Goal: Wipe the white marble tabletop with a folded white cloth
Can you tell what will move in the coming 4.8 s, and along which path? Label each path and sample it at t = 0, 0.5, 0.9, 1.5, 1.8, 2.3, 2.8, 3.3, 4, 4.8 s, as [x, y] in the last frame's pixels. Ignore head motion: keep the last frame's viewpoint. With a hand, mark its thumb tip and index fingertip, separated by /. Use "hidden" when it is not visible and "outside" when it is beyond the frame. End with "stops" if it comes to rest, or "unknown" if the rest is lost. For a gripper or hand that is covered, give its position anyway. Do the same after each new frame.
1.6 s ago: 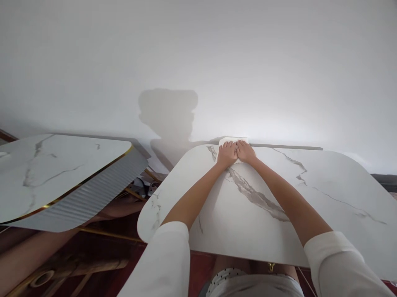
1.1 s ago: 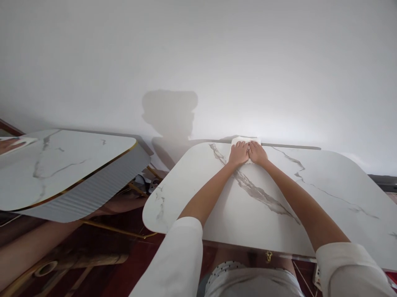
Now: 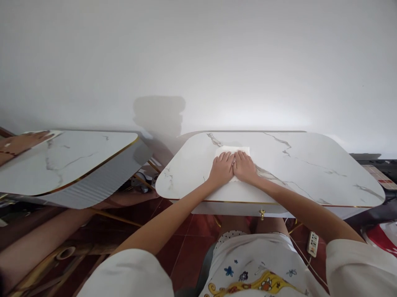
folded white cloth: [233, 161] [234, 177] [245, 169] [242, 147] [241, 138] [248, 134] [253, 142] [250, 156] [246, 176] [255, 150]
left hand: [233, 163]/[236, 155] [236, 180]/[237, 169] [247, 171]/[248, 162] [240, 146]/[242, 142] [240, 138]/[241, 135] [249, 133]/[249, 130] [252, 141]/[254, 138] [248, 156]/[251, 150] [246, 178]/[247, 168] [256, 150]/[256, 146]
right hand: [235, 161]/[235, 153] [238, 178]/[235, 167] [250, 168]/[247, 161] [243, 144]/[243, 139] [242, 136]/[242, 133] [250, 132]/[250, 129] [255, 140]/[255, 135] [252, 154]/[252, 147] [249, 175]/[247, 165] [258, 148]/[257, 142]

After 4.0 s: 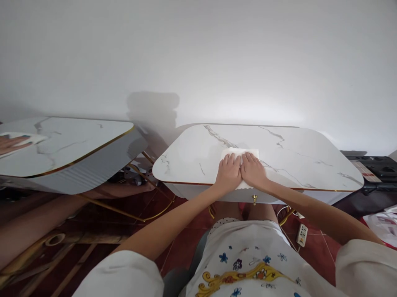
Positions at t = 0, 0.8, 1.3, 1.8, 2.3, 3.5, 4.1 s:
folded white cloth: [240, 165] [250, 143] [244, 130] [250, 129] [257, 135] [259, 164] [264, 147]
left hand: [240, 166]/[241, 158] [251, 142]/[251, 139] [245, 131]/[245, 128] [252, 128]/[251, 125] [258, 134]/[258, 131] [261, 168]/[259, 155] [266, 148]/[265, 142]
right hand: [243, 163]/[242, 155] [252, 141]/[252, 136] [246, 129]/[245, 126] [253, 127]/[252, 124] [259, 134]/[258, 130] [263, 162]/[260, 154] [267, 145]/[263, 140]

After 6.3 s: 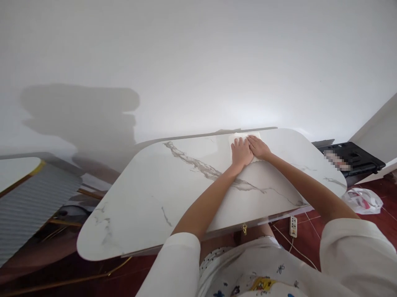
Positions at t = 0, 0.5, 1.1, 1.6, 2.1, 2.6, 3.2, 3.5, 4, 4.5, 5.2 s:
folded white cloth: [247, 145] [248, 160] [250, 178] [262, 184] [260, 162] [250, 145] [246, 136] [250, 136] [259, 145] [263, 155] [269, 172]
left hand: [249, 146]/[247, 140] [251, 161]/[248, 153] [256, 182]/[250, 169] [270, 189]/[263, 173] [265, 163]/[261, 154] [253, 146]/[251, 140] [249, 136]/[248, 131] [253, 135]/[252, 131] [263, 145]/[261, 139] [268, 156]/[265, 149] [275, 174]/[271, 164]
right hand: [249, 144]/[247, 138] [251, 158]/[248, 150] [254, 176]/[248, 165] [267, 183]/[259, 170] [263, 159]/[257, 151] [252, 143]/[248, 137] [249, 134]/[246, 130] [253, 133]/[250, 130] [262, 142]/[259, 137] [266, 152]/[261, 145] [273, 169]/[266, 159]

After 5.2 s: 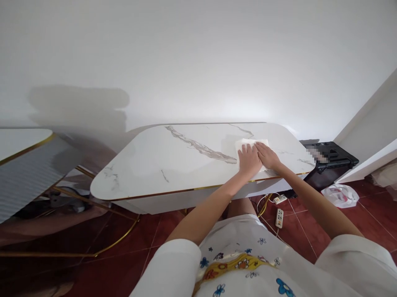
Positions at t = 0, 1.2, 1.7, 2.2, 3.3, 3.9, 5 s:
folded white cloth: [253, 153] [259, 140] [252, 130] [252, 126] [265, 140] [268, 155] [277, 142]
left hand: [257, 153]/[255, 147] [263, 138]/[261, 133] [254, 129]/[253, 125] [256, 124]/[254, 121] [268, 138]/[266, 134] [275, 156]/[270, 147] [282, 141]/[278, 135]
right hand: [257, 151]/[252, 145] [263, 136]/[259, 133] [254, 127]/[252, 125] [255, 123]/[252, 121] [268, 137]/[264, 133] [273, 154]/[267, 146] [281, 139]/[276, 135]

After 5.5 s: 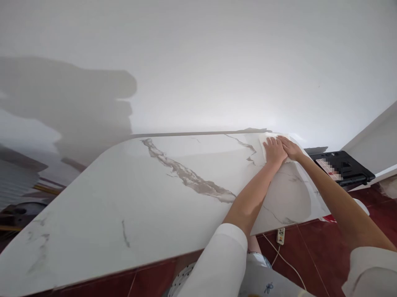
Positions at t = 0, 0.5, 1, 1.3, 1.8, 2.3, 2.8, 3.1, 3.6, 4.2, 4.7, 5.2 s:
folded white cloth: [276, 147] [273, 139] [280, 147] [284, 156] [292, 173] [301, 184] [304, 169] [298, 157] [286, 145] [259, 140] [224, 140] [182, 142]
left hand: [282, 146]/[278, 139] [279, 138]/[275, 133] [287, 146]/[283, 139] [292, 156]/[286, 147] [301, 177]/[294, 164] [313, 189]/[304, 173] [315, 172]/[307, 159] [308, 159]/[301, 149] [293, 144]/[290, 137] [265, 138]/[263, 133] [226, 140]/[227, 133] [184, 144]/[186, 136]
right hand: [280, 143]/[275, 138] [277, 136]/[272, 132] [285, 143]/[280, 138] [290, 152]/[283, 145] [298, 172]/[289, 160] [309, 183]/[298, 170] [311, 169]/[301, 158] [305, 155]/[297, 147] [292, 140]/[286, 135] [265, 136]/[261, 132] [228, 137]/[226, 132] [186, 138]/[188, 134]

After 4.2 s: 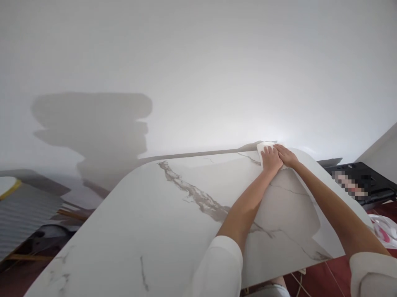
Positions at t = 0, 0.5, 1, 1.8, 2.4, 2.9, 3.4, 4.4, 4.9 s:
folded white cloth: [272, 154] [236, 157] [197, 162] [147, 172] [101, 215] [70, 265] [124, 236] [144, 173] [163, 162]
left hand: [278, 153]/[275, 148] [239, 158]/[239, 150] [199, 163]/[200, 155] [142, 178]/[151, 167] [97, 225]/[112, 203] [68, 279]/[88, 243] [129, 237]/[136, 216] [145, 175]/[149, 167] [161, 163]/[165, 157]
right hand: [277, 150]/[272, 146] [241, 153]/[238, 148] [201, 157]/[201, 152] [146, 171]/[151, 163] [99, 213]/[109, 197] [71, 264]/[83, 237] [124, 234]/[128, 215] [147, 170]/[147, 163] [163, 160]/[164, 155]

